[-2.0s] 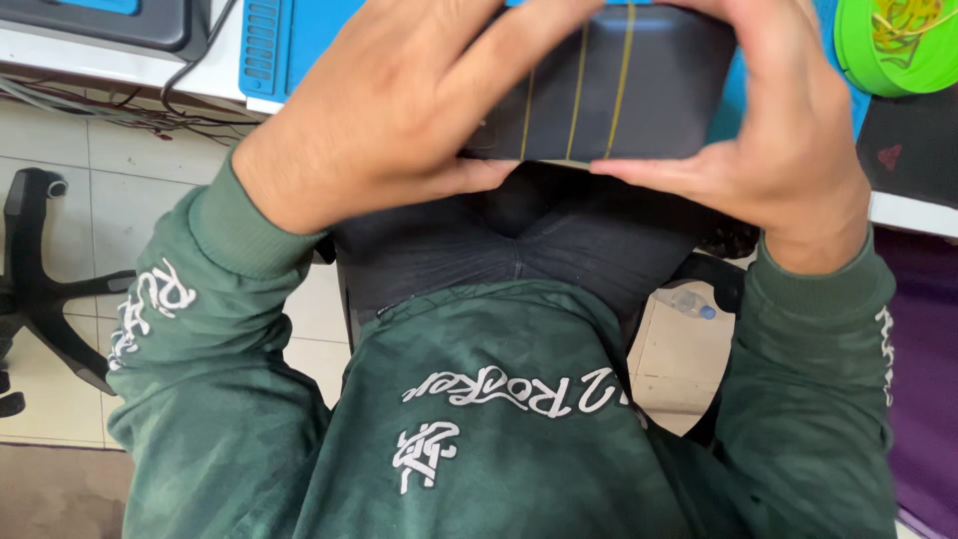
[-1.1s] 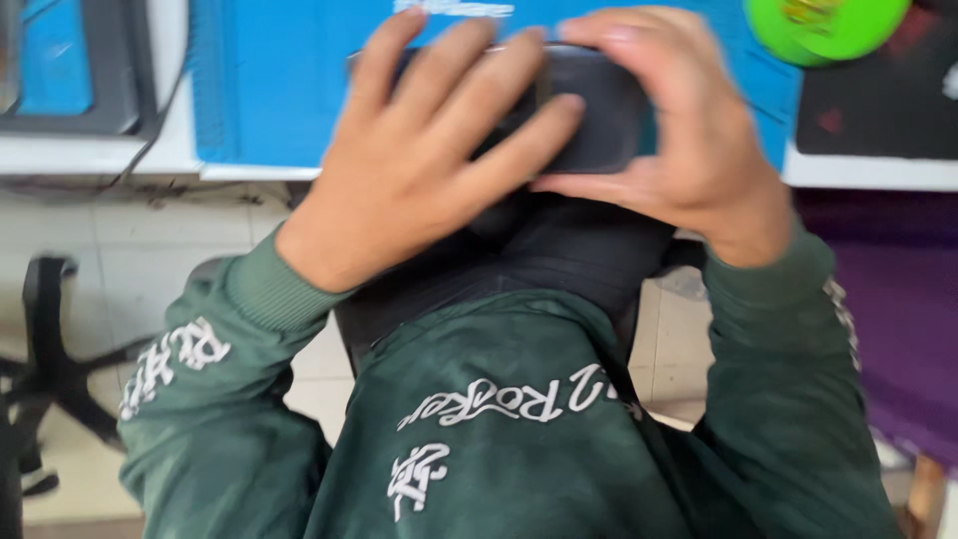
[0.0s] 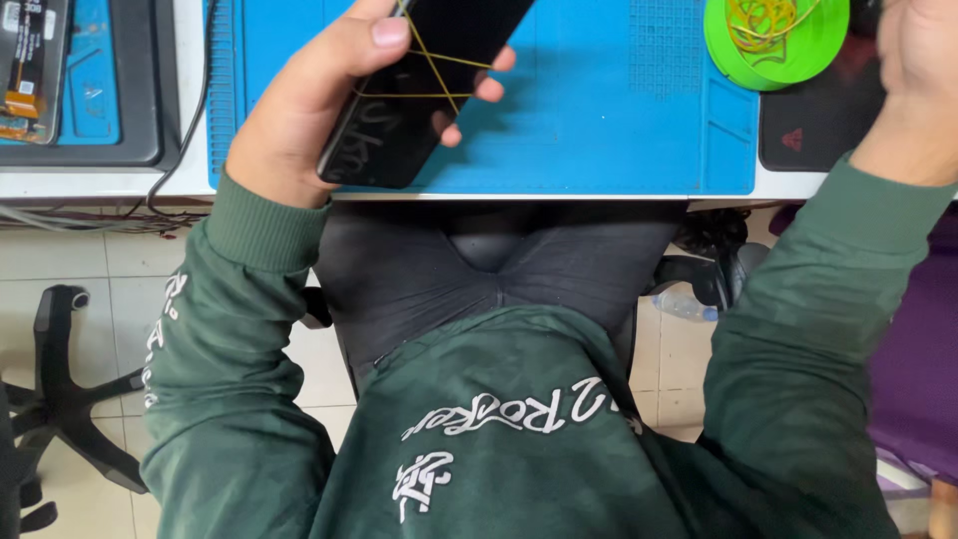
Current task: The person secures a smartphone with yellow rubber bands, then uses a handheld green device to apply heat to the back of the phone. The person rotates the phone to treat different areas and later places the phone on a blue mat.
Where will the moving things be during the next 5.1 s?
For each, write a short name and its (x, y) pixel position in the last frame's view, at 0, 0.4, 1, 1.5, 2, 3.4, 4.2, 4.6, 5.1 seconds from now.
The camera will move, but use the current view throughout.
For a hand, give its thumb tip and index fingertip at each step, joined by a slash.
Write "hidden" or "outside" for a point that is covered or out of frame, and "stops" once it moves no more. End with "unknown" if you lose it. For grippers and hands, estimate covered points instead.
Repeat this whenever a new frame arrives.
dark gray smartphone: (427, 75) (479, 97) (479, 105) (512, 147) (499, 154) (454, 88) (492, 71) (508, 88) (526, 114)
yellow rubber band: hidden (631, 48) (602, 49) (575, 49) (593, 22) (577, 157) (571, 74) (582, 61) (571, 108)
left hand: (395, 24)/outside (429, 55)/outside (452, 86)/(524, 16) (504, 198)/(544, 113) (510, 237)/(541, 130) (436, 165)/outside (479, 140)/(443, 1) (492, 168)/(450, 10) (524, 191)/(482, 51)
right hand: outside (661, 22)/(629, 20) (591, 63)/(571, 49) (649, 68)/(604, 4) (616, 134)/(623, 19) (859, 364)/(699, 319) (567, 133)/(623, 55) (580, 114)/(669, 31) (566, 205)/(642, 72)

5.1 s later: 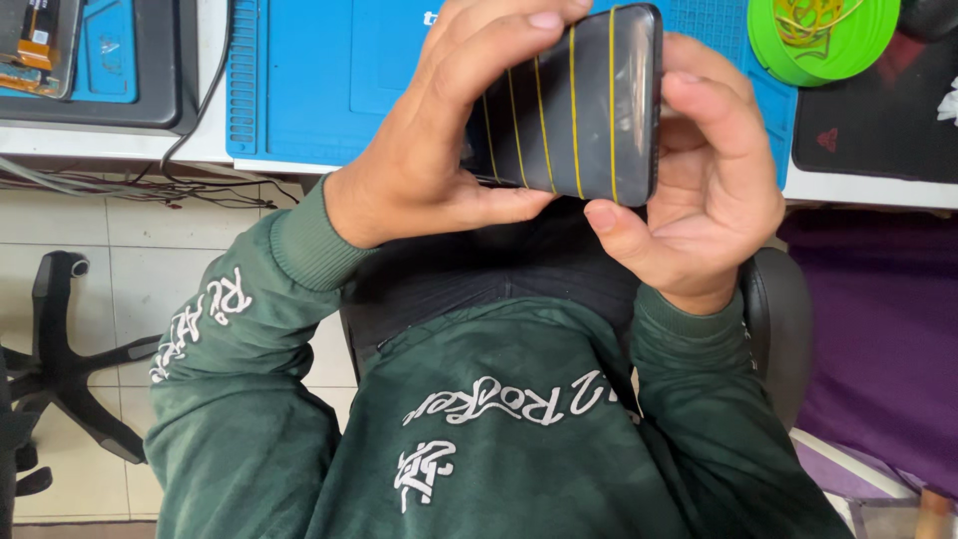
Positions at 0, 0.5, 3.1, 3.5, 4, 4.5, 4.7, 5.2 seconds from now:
dark gray smartphone: (566, 108) (568, 115) (586, 47) (549, 82) (526, 101) (515, 48) (573, 68) (497, 72)
yellow rubber band: hidden hidden hidden hidden (634, 78) (610, 106) (622, 59) (622, 106)
left hand: (553, 186)/(537, 39) (555, 175)/(540, 63) unknown
right hand: (595, 202)/(686, 73) (597, 186)/(670, 82) (652, 20)/(630, 45) (691, 33)/(641, 39) outside (667, 173)/(682, 63) (644, 86)/(655, 49) (943, 316)/(738, 270)

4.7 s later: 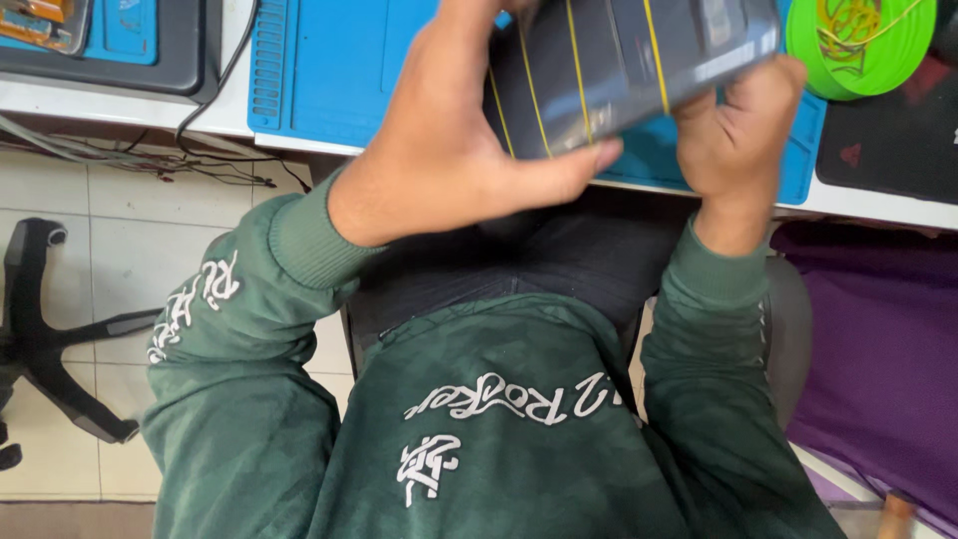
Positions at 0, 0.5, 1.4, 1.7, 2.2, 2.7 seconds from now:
dark gray smartphone: (614, 63) (538, 63) (512, 47) (593, 117) (530, 80) (553, 117)
yellow rubber band: (656, 57) (658, 104) (620, 55) (677, 159) (616, 54) (638, 128)
left hand: (579, 155)/(538, 2) (536, 135)/outside (535, 90)/outside (512, 208)/(572, 130) (514, 159)/(582, 111) (528, 182)/(598, 161)
right hand: (678, 86)/(689, 49) outside/(771, 275) (786, 211)/(678, 192) (879, 104)/(757, 75) (633, 120)/(660, 21) (654, 82)/(643, 40)

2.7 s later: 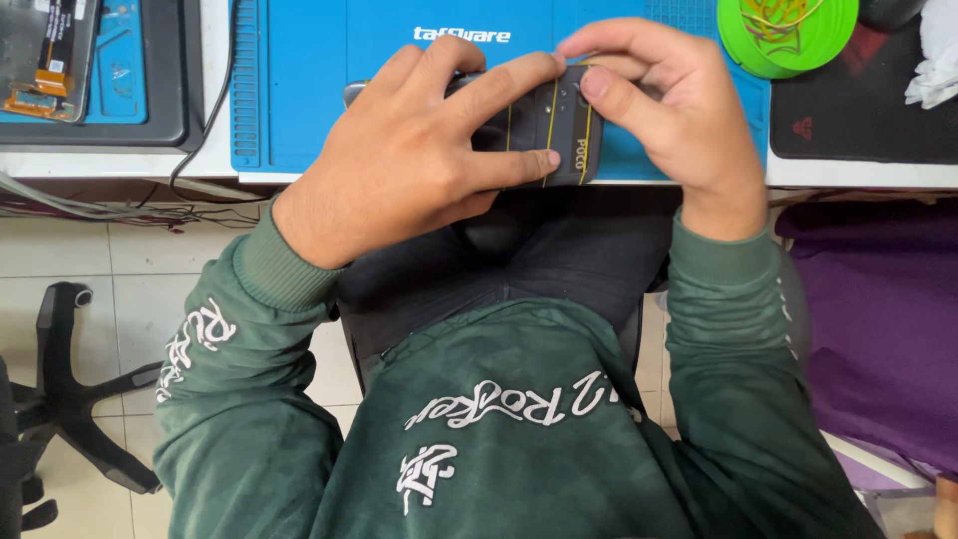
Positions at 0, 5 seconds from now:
right hand: (593, 82)/(577, 45) (505, 147)/(552, 86)

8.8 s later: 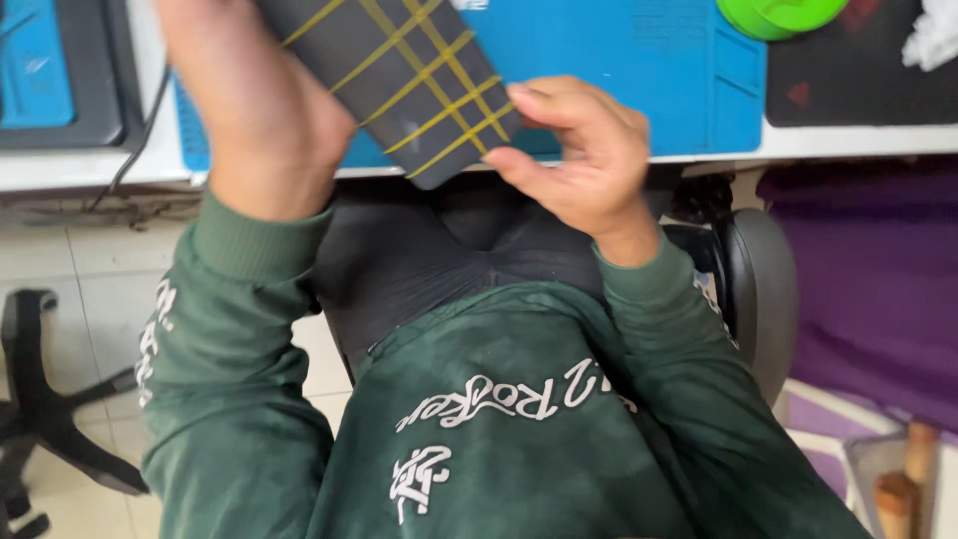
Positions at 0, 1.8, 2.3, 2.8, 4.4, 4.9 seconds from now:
dark gray smartphone: (397, 72) (439, 25) (436, 118) (452, 139) (400, 67) (395, 65)
yellow rubber band: (419, 72) (399, 75) (390, 134) (402, 164) hidden hidden
yellow rubber band: (457, 67) (433, 67) (420, 136) (428, 166) (385, 75) (382, 93)
yellow rubber band: hidden hidden hidden outside (435, 60) (413, 69)
left hand: outside outside (458, 30)/outside (493, 73)/outside unknown

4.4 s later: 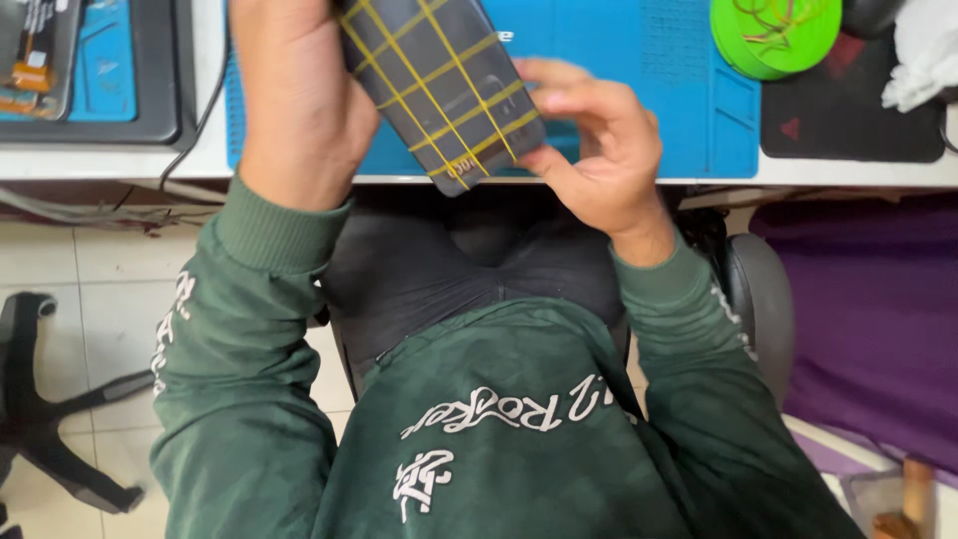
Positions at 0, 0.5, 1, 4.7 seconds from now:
dark gray smartphone: (434, 82) (437, 77) (458, 88) (422, 73)
yellow rubber band: (424, 87) (425, 99) (440, 103) hidden

